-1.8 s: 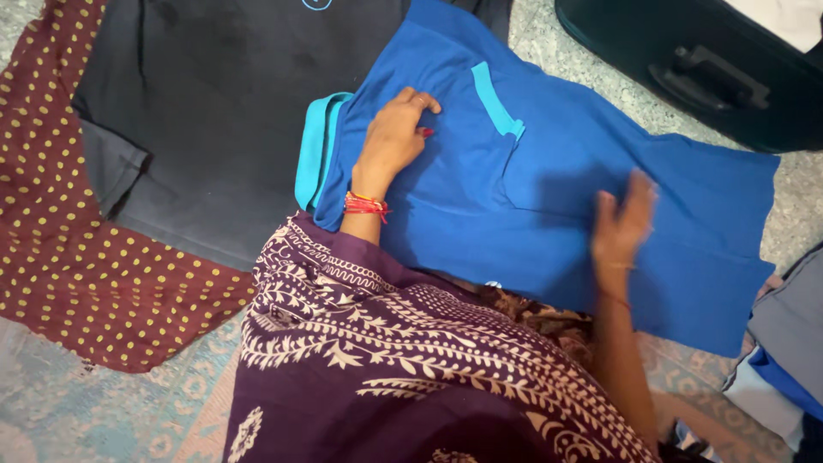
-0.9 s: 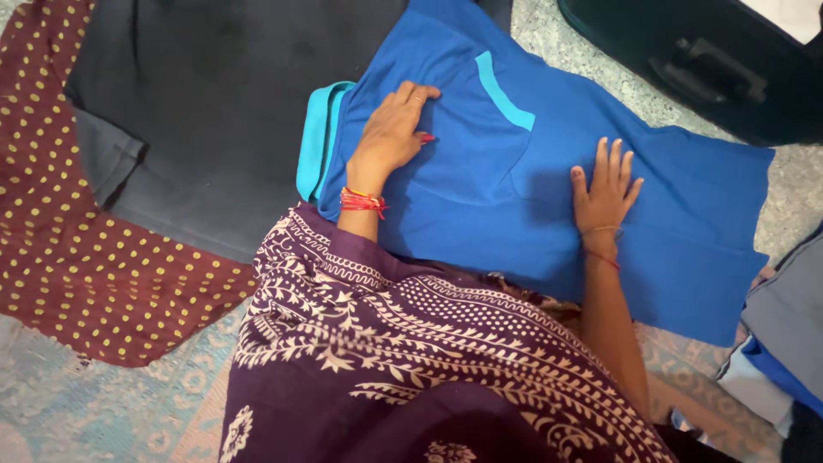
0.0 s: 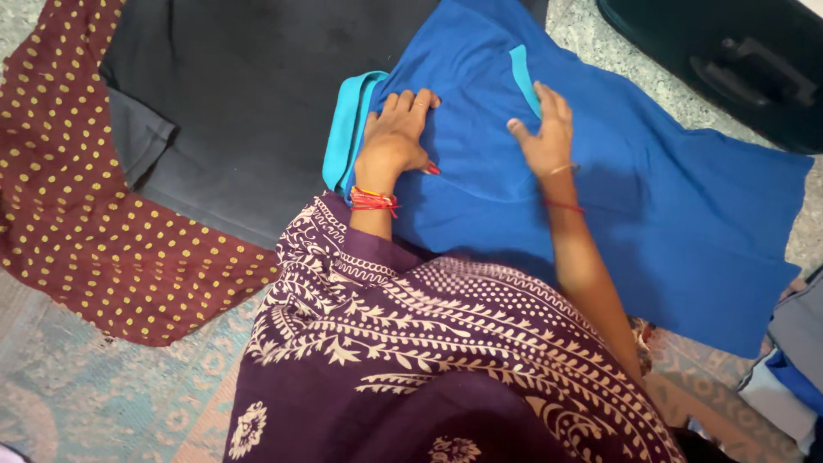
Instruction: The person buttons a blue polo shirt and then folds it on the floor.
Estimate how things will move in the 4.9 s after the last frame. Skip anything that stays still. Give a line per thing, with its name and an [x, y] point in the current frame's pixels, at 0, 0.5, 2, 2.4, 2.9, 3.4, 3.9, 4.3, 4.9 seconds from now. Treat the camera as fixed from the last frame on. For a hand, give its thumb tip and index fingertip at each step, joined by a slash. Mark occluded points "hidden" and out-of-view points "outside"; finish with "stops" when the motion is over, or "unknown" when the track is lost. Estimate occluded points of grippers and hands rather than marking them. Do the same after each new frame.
left hand: [429, 172]/[434, 104] [420, 161]/[430, 104] [375, 156]/[388, 154] [377, 145]/[392, 156] [409, 185]/[412, 153] [404, 180]/[407, 155] [404, 178]/[405, 154] [406, 181]/[406, 153] [401, 199]/[418, 154]
right hand: [511, 123]/[537, 82] [515, 115]/[527, 86] [523, 263]/[514, 257] [527, 245]/[518, 246] [519, 203]/[525, 177] [533, 196]/[540, 166] [531, 225]/[560, 206] [548, 216]/[565, 199] [522, 207]/[547, 184]

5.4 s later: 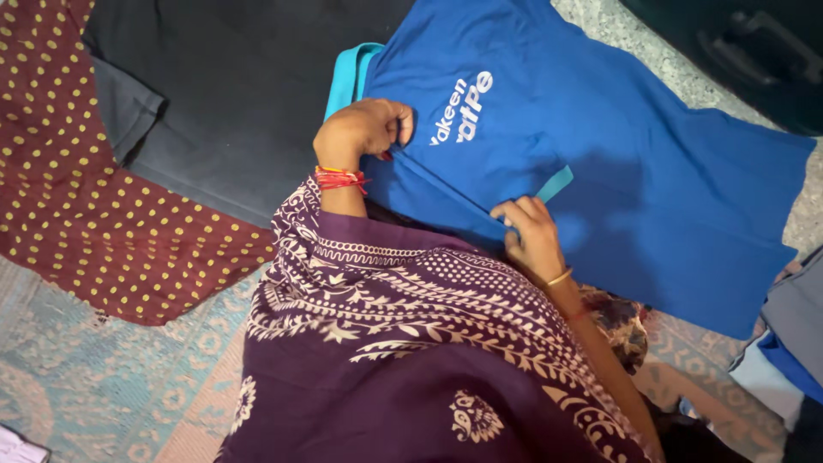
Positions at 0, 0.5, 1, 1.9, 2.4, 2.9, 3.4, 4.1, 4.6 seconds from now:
left hand: [385, 139]/[402, 139] [403, 153]/[398, 155] [386, 154]/[383, 157] [479, 162]/[496, 133] [474, 172]/[487, 142] [462, 176]/[478, 142] [454, 185]/[479, 145] [451, 185]/[479, 148] [463, 188]/[476, 145]
right hand: [511, 231]/[494, 213] [508, 245]/[492, 224] [505, 257]/[494, 234] [499, 196]/[513, 171] [534, 177]/[552, 158] [551, 156]/[567, 158] [552, 193]/[577, 171] [508, 196]/[535, 164] [483, 208]/[541, 162]

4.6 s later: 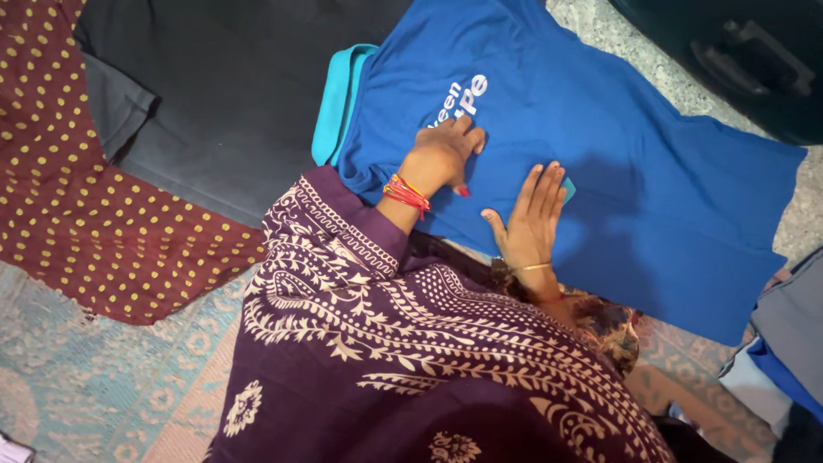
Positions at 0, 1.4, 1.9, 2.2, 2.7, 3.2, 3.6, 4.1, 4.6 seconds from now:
blue polo shirt: [553, 158] [548, 153] [549, 165] [550, 180] [550, 181] [546, 180] [551, 183] [555, 174] [564, 177]
left hand: [461, 189]/[476, 146] [469, 145]/[462, 56] [467, 131]/[457, 61] [451, 124]/[450, 102] [441, 116]/[444, 104] [441, 113]/[446, 103] [442, 113]/[447, 102] [443, 108]/[451, 85] [447, 102]/[442, 84]
right hand: [480, 210]/[541, 166] outside [493, 64]/[509, 47] [494, 165]/[499, 149] [476, 90]/[474, 77] [461, 89]/[469, 83] [485, 73]/[488, 75] [690, 124]/[685, 116] [604, 188]/[629, 170]

